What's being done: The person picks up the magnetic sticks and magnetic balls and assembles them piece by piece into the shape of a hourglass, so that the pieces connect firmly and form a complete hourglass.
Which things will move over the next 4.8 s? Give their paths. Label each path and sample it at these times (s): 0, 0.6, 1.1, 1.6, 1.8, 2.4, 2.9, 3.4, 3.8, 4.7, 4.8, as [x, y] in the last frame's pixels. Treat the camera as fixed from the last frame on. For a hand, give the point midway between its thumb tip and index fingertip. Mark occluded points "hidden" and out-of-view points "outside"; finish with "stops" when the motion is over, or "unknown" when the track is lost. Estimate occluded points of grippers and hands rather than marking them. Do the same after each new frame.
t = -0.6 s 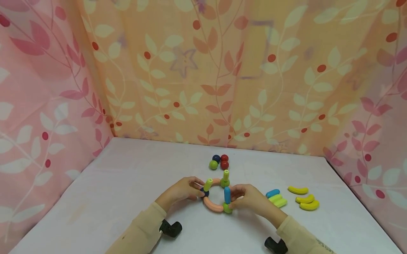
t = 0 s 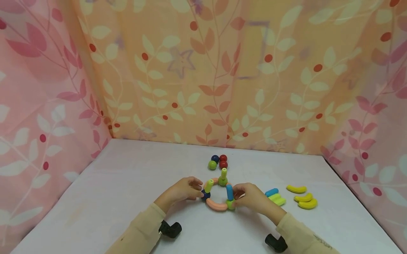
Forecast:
left hand: [203, 191] [211, 187] [213, 186] [215, 182] [216, 182] [216, 183] [217, 185] [217, 186] [217, 185] [204, 174] [205, 167]
right hand: [229, 202] [226, 190] [225, 183] [224, 179] [223, 180] [223, 182] [223, 183] [223, 183] [223, 183] [232, 193] [232, 193]

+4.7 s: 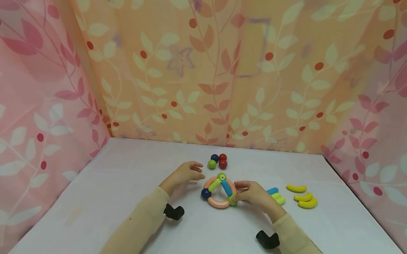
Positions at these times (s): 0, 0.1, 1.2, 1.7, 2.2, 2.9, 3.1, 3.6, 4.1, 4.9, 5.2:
green magnetic ball: [212, 164] [212, 164] [213, 165] [210, 169] [215, 169] [224, 174] [222, 175] stops
left hand: [204, 173] [205, 166] [212, 165] [209, 170] [215, 168] [226, 176] [225, 179] [221, 180] [215, 188] [207, 188] [207, 188]
right hand: [232, 193] [232, 193] [232, 194] [232, 193] [232, 193] [232, 194] [232, 193] [232, 194] [232, 194] [233, 194] [238, 186]

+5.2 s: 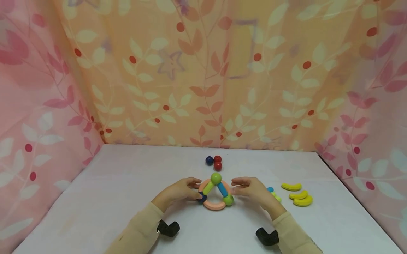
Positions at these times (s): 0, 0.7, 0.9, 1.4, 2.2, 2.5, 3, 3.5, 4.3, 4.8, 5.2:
blue magnetic stick: [270, 190] [270, 190] [270, 190] [265, 192] [261, 188] [250, 176] [231, 167] [227, 168] stops
right hand: [232, 187] [266, 180] [268, 183] [268, 188] [265, 187] [253, 175] [234, 163] [229, 162] [226, 163] stops

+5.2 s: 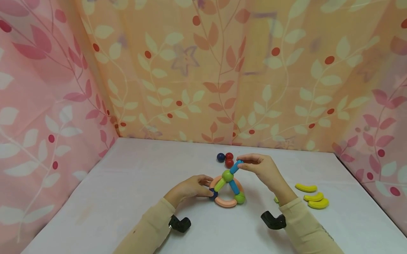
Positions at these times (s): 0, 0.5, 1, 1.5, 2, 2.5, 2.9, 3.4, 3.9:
red magnetic ball: [229, 163] [229, 163] [229, 163] [229, 163] [229, 163] [228, 165] [233, 165] [244, 157] [247, 155]
right hand: [237, 162] [243, 162] [239, 162] [234, 162] [230, 162] [228, 165] [235, 164] [244, 157] [248, 153]

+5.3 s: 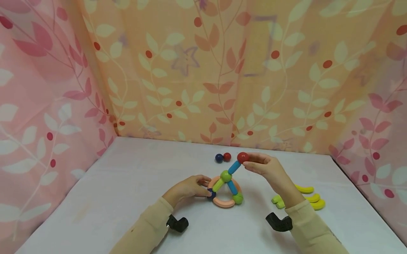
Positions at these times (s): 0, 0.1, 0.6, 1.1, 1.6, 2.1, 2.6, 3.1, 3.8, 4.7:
blue magnetic stick: [235, 167] [235, 167] [235, 167] [235, 167] [235, 167] [233, 167] [231, 165] [231, 163] [230, 163] [225, 164]
red magnetic ball: [243, 158] [243, 158] [243, 157] [243, 158] [243, 158] [241, 156] [238, 153] [237, 151] [232, 150] [223, 151]
right hand: [244, 160] [244, 160] [241, 161] [240, 173] [237, 194] [236, 193] [236, 189] [239, 186] [238, 182] [233, 179]

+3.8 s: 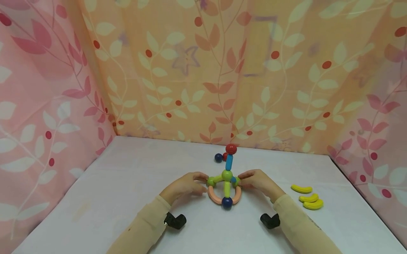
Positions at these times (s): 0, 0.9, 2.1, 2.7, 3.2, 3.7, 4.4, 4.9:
red magnetic ball: [231, 150] [222, 151] stops
lime green magnetic stick: [278, 198] [278, 198] [278, 198] [278, 198] [279, 198] [273, 196] [253, 176] [245, 167]
left hand: [208, 187] [207, 191] [215, 171] [224, 166] stops
right hand: [237, 182] [232, 179] [264, 181] [278, 192] [278, 196] [272, 197] [250, 177] [242, 167]

